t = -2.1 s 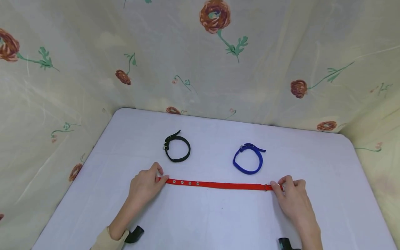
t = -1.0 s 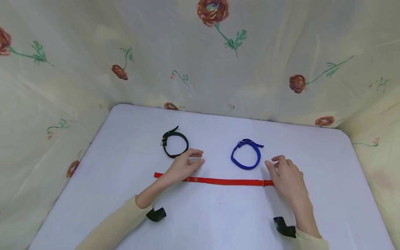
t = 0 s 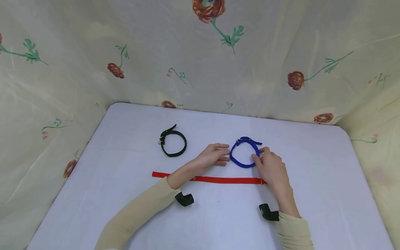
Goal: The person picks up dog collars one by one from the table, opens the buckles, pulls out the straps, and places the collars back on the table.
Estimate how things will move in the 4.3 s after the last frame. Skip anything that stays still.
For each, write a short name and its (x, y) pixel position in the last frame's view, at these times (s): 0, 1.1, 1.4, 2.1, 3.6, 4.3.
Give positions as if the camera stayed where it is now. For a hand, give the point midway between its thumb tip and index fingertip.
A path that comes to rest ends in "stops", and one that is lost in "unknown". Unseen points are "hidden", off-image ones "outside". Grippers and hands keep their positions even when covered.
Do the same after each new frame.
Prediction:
blue dog collar: (245, 152) (242, 154) (240, 158) (231, 170) (219, 181) (218, 186)
left hand: (235, 147) (232, 149) (229, 155) (221, 166) (213, 176) (212, 179)
right hand: (260, 152) (258, 153) (257, 157) (247, 165) (235, 177) (232, 181)

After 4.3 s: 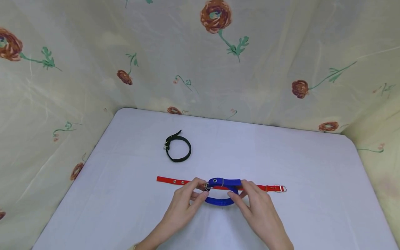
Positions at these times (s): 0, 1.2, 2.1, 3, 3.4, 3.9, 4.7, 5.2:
blue dog collar: (223, 192) (217, 203) (218, 203) (218, 202) (220, 200) (220, 201) (219, 200) (216, 202)
left hand: (216, 185) (221, 193) (220, 192) (220, 192) (216, 187) (218, 189) (216, 188) (220, 193)
right hand: (236, 187) (225, 195) (224, 193) (222, 193) (224, 190) (222, 190) (224, 191) (222, 194)

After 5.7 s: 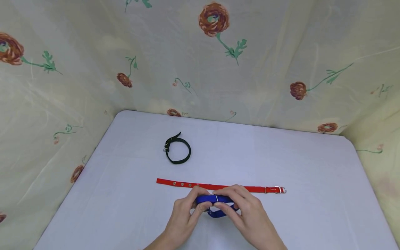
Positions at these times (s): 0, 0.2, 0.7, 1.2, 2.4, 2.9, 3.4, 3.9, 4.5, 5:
blue dog collar: (217, 205) (219, 205) (218, 203) (218, 202) (212, 200) (212, 201) (213, 200) (210, 204) (209, 205) (209, 207)

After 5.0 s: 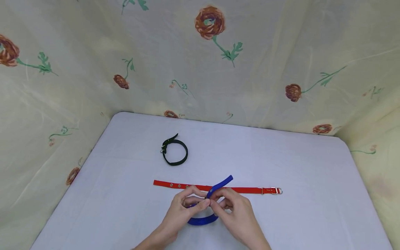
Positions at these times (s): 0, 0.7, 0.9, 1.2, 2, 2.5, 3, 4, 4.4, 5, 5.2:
blue dog collar: (206, 208) (206, 214) (206, 213) (206, 207) (209, 201) (210, 201) (208, 205) (208, 215) (204, 216) (209, 215) (212, 214)
right hand: (217, 196) (217, 201) (217, 199) (216, 195) (216, 189) (220, 187) (218, 186) (217, 196) (214, 199) (218, 196) (221, 194)

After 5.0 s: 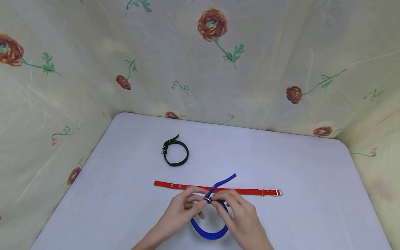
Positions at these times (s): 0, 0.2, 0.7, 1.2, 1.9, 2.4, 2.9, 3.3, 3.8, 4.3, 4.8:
right hand: (219, 197) (221, 195) (229, 190) (222, 194) (229, 189) (224, 193) (224, 191) (229, 189) (221, 193) (222, 193) (228, 190)

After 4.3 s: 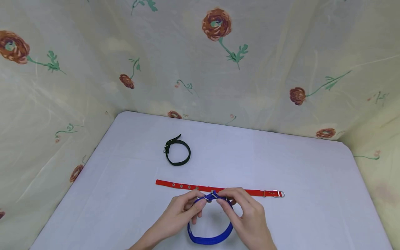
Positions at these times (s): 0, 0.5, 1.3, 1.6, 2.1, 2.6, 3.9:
blue dog collar: (211, 219) (213, 219) (211, 222) (212, 223) (221, 231) (222, 227) (225, 198)
left hand: (215, 197) (214, 196) (217, 198) (217, 201) (206, 197) (193, 186) (172, 180)
right hand: (224, 193) (230, 190) (224, 194) (226, 192) (250, 183) (262, 186) (296, 183)

